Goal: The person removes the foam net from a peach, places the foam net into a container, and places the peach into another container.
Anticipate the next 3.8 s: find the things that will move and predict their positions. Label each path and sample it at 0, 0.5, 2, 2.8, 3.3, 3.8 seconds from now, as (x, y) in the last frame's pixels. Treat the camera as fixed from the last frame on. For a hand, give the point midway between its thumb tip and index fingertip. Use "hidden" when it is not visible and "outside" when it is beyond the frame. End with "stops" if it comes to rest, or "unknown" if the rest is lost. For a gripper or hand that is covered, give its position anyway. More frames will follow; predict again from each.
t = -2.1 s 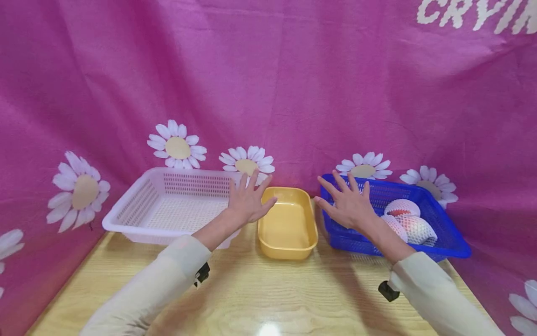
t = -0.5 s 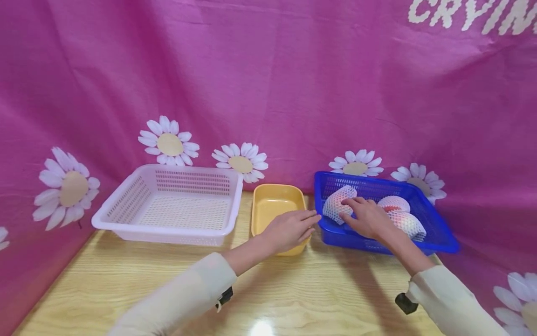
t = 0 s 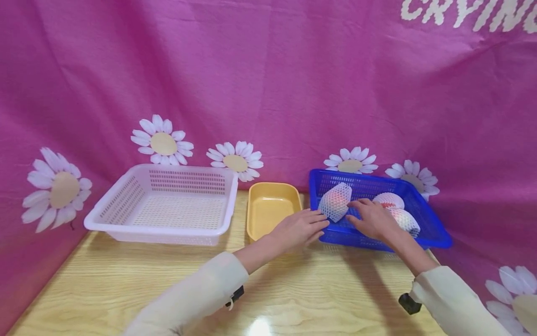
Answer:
pale pink foam net: (372, 220) (372, 220) (372, 220) (366, 214) stops
right hand: (347, 209) (356, 209) (370, 214) (365, 218) stops

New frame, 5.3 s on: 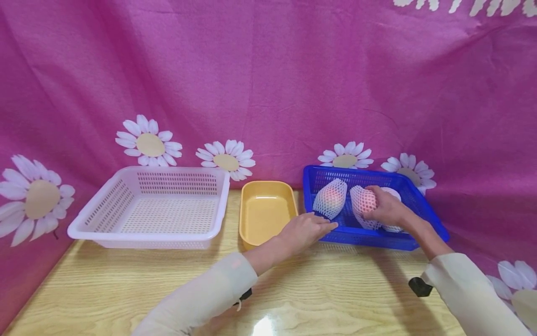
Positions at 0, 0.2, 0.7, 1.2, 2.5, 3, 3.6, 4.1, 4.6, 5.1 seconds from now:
pink and yellow peach: (367, 203) (365, 202) (358, 198) (347, 198) (327, 205) (316, 210) (306, 223) (299, 239) (295, 251) (291, 263)
pale pink foam net: (365, 206) (364, 205) (356, 202) (345, 201) (325, 207) (314, 212) (304, 224) (298, 239) (294, 251) (290, 263)
left hand: (331, 225) (331, 225) (331, 225) (332, 225) (313, 210) (303, 212) (293, 220) (286, 235) (283, 248) (280, 257)
right hand: (362, 200) (361, 198) (352, 196) (343, 197) (325, 203) (314, 209) (303, 220) (299, 233) (296, 247) (292, 260)

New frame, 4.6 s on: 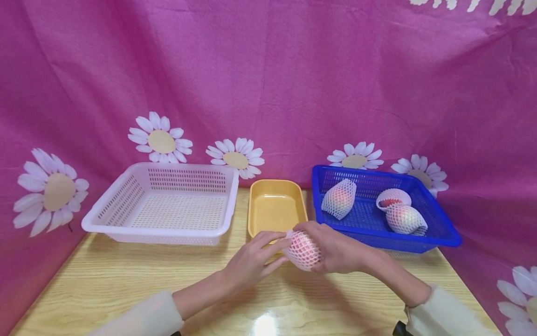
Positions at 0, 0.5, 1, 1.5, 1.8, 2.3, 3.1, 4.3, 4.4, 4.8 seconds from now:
pink and yellow peach: (305, 250) (300, 262) (297, 271) (293, 274) (291, 276) (291, 274) (293, 274) (284, 305) stops
pale pink foam net: (303, 250) (299, 262) (296, 271) (292, 274) (290, 276) (290, 274) (295, 274) (286, 306) stops
left hand: (292, 247) (289, 255) (287, 264) (283, 267) (281, 269) (281, 267) (279, 265) (265, 268) (264, 268) (253, 268)
right hand: (305, 247) (301, 259) (298, 266) (288, 270) (289, 271) (291, 267) (301, 264) (323, 272) (325, 273) (333, 277)

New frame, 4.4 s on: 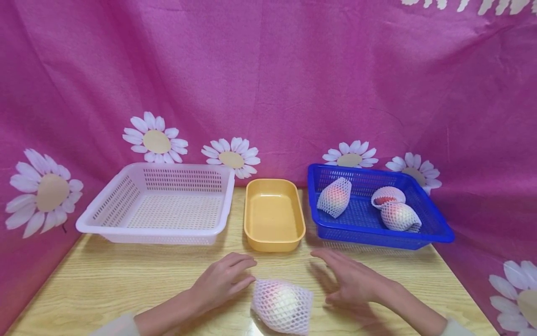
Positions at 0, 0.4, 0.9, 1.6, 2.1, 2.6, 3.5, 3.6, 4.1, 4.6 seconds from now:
pink and yellow peach: (280, 306) (280, 306) (280, 306) (280, 306) (280, 306) (280, 306) (280, 306) (280, 302) (278, 303) (282, 291)
pale pink foam net: (283, 307) (283, 307) (283, 307) (283, 307) (283, 307) (283, 307) (283, 307) (280, 303) (278, 304) (280, 291)
left hand: (260, 267) (249, 267) (237, 266) (226, 265) (237, 265) (249, 270) (257, 278) (258, 278) (260, 278) (260, 270)
right hand: (321, 270) (328, 274) (333, 278) (336, 281) (327, 278) (312, 282) (286, 288) (284, 290) (282, 294) (287, 284)

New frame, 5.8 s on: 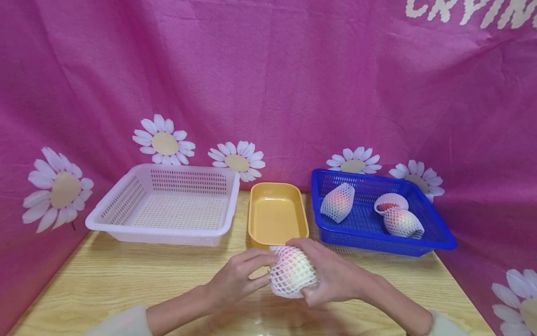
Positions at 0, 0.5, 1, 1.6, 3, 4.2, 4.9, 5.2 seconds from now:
pink and yellow peach: (294, 271) (293, 269) (288, 265) (274, 257) (236, 222) (225, 214) (215, 207) (213, 207)
pale pink foam net: (292, 272) (291, 271) (288, 267) (281, 255) (273, 215) (267, 230) stops
left hand: (279, 263) (283, 264) (287, 263) (276, 255) (242, 223) (232, 215) (223, 209) (220, 208)
right hand: (298, 265) (296, 264) (290, 258) (292, 243) (287, 211) (281, 230) (273, 226) (273, 229)

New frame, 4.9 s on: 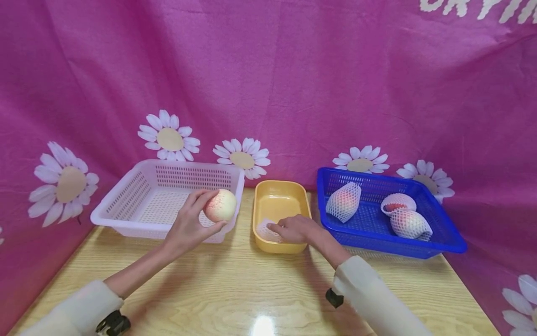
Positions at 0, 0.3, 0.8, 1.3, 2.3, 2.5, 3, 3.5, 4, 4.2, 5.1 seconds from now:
pink and yellow peach: (220, 205) (218, 205) (213, 203) (210, 204) (205, 201) (204, 201) (205, 201) (205, 203) (208, 207) (208, 208) (210, 212)
pale pink foam net: (271, 231) (269, 231) (283, 229) stops
left hand: (227, 207) (225, 205) (221, 204) (218, 205) (213, 203) (212, 203) (214, 202) (215, 201) (215, 205) (216, 205) (218, 210)
right hand: (277, 224) (277, 228) (273, 212) (248, 211) (226, 221) (224, 224) stops

